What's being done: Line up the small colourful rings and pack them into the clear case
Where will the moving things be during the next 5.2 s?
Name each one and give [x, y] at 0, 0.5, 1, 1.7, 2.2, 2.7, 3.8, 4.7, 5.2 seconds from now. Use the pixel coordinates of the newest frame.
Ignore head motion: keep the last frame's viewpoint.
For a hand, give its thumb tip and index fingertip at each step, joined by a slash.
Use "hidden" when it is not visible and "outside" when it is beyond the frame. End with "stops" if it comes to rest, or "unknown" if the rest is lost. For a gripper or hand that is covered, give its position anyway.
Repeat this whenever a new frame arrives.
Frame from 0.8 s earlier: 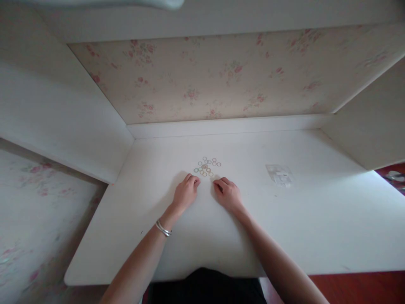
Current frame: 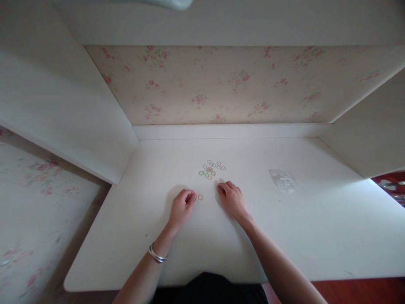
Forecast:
small yellow ring: [219, 185] [204, 195] [199, 196] [201, 196] [201, 196] [201, 196] hidden hidden hidden
small yellow ring: [207, 176] [207, 176] [207, 176] [207, 176] [206, 175] [202, 181] [202, 197] stops
small yellow ring: [210, 177] [210, 177] [210, 177] [210, 177] [210, 177] [210, 177] [210, 177] [210, 178] [213, 186]
left hand: [195, 195]/[196, 196] [191, 192]/[192, 192] [192, 191]/[192, 192] [196, 192]/[196, 193] [207, 178]/[208, 177] [202, 183]/[202, 184] [202, 200]/[204, 198] [202, 201]/[204, 198] [188, 191]/[190, 190]
right hand: [220, 188]/[217, 187] [208, 196]/[206, 198] [204, 200]/[200, 201] [216, 196]/[212, 197] [222, 203]/[218, 205] [223, 203]/[218, 205] [220, 204]/[215, 204] [213, 189]/[210, 181] [214, 188]/[212, 191]

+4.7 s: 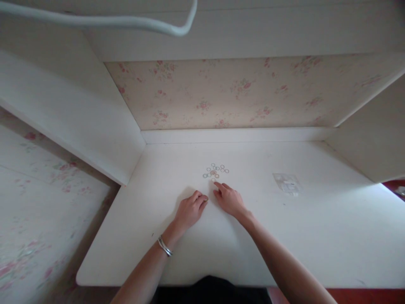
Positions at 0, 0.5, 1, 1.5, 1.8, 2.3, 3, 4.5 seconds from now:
small yellow ring: [214, 181] [217, 188] [205, 198] stops
small pink ring: hidden hidden hidden hidden hidden hidden [216, 175] [212, 198]
left hand: [207, 202]/[208, 200] [193, 193]/[194, 192] [193, 193]/[194, 192] [194, 193]/[196, 193] [194, 193]/[196, 192] [197, 193]/[199, 192] [219, 177]/[219, 179] [196, 199]/[197, 198]
right hand: [217, 191]/[213, 184] [218, 190]/[216, 194] [209, 200]/[205, 201] [206, 201]/[205, 201] [207, 200]/[204, 201] [213, 199]/[210, 199] [224, 207]/[219, 209] [222, 188]/[218, 181]

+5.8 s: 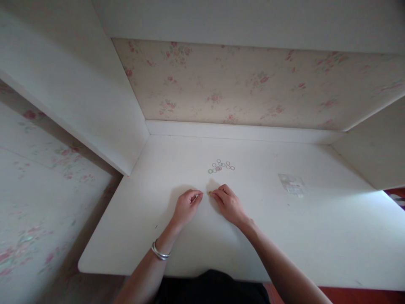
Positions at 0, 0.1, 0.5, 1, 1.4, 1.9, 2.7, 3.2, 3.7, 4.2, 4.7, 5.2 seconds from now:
small pink ring: hidden hidden hidden [220, 168] [222, 168] [221, 168] [219, 193] [216, 193] [216, 193] [216, 193] hidden hidden
small pink ring: hidden hidden hidden hidden hidden hidden [224, 170] [224, 170] [222, 171] [223, 177] [216, 193] [216, 193]
left hand: [202, 195]/[203, 195] [202, 195]/[204, 195] [202, 195]/[203, 195] [203, 194]/[205, 193] [220, 173]/[222, 172] [223, 170]/[222, 171] [220, 195]/[221, 197] [212, 193]/[214, 192] [199, 190]/[200, 188] stops
right hand: [215, 194]/[212, 196] [219, 195]/[215, 196] [223, 200]/[219, 199] [224, 199]/[220, 198] [228, 198]/[223, 197] [230, 196]/[225, 196] [230, 196]/[225, 196] [231, 196]/[226, 195] [225, 179]/[221, 174] [225, 179]/[223, 181] [221, 196]/[217, 197] [225, 195]/[221, 195]

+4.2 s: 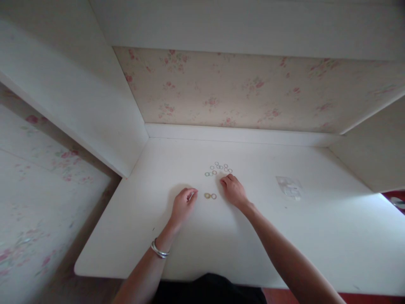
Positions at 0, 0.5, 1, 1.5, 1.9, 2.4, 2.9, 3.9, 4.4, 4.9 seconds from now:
small pink ring: [221, 179] [213, 195] [214, 196] [214, 196] [214, 196] [214, 196] hidden hidden hidden hidden
small pink ring: [215, 172] [215, 172] [215, 172] [215, 173] [214, 172] [214, 171] [215, 194] [214, 196] [214, 196] hidden
small pink ring: [215, 172] [215, 172] [215, 172] [215, 172] [215, 172] [215, 172] [215, 172] [215, 172] [220, 177] [214, 196]
left hand: [196, 193]/[198, 192] [197, 193]/[199, 192] [196, 193]/[198, 192] [214, 179]/[216, 177] [217, 173]/[217, 175] [214, 172]/[215, 173] [218, 196]/[219, 196] [195, 191]/[195, 191] stops
right hand: [222, 181]/[220, 184] [218, 198]/[214, 199] [222, 197]/[218, 197] [234, 197]/[230, 197] [236, 196]/[232, 196] [237, 196]/[232, 196] [236, 196]/[232, 196] [223, 186]/[220, 185] [221, 179]/[219, 182] [221, 198]/[216, 198]

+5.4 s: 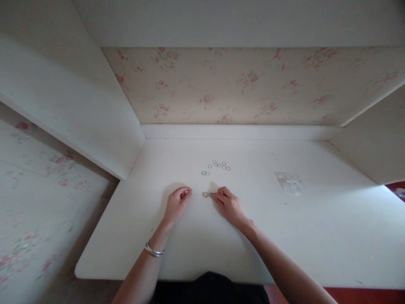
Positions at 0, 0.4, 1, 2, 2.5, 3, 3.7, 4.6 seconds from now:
small pink ring: [224, 167] [224, 167] [225, 168] [213, 195] stops
left hand: [191, 191]/[192, 191] [194, 189]/[194, 189] [227, 170]/[226, 170] [214, 195]/[214, 197] [207, 191]/[208, 192] [187, 190]/[187, 190] stops
right hand: [216, 198]/[210, 197] [234, 194]/[230, 194] [240, 199]/[236, 199] [238, 200]/[233, 200] [238, 201]/[233, 201] [222, 203]/[218, 201] [214, 194]/[212, 196] [215, 196]/[212, 196]

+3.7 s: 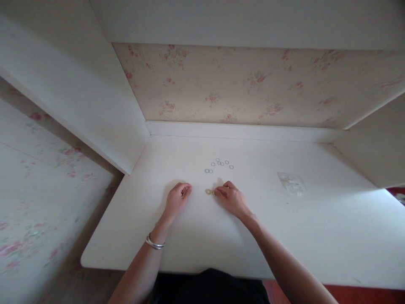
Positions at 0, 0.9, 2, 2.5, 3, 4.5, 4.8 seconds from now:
small blue ring: [222, 164] [222, 164] [222, 164] [222, 164] [222, 164] [226, 185] [222, 193]
right hand: [218, 191]/[215, 193] [218, 194]/[216, 194] [216, 192]/[214, 195] [217, 190]/[215, 193] [223, 196]/[221, 198] [227, 186]/[224, 187] [225, 194]/[222, 194]

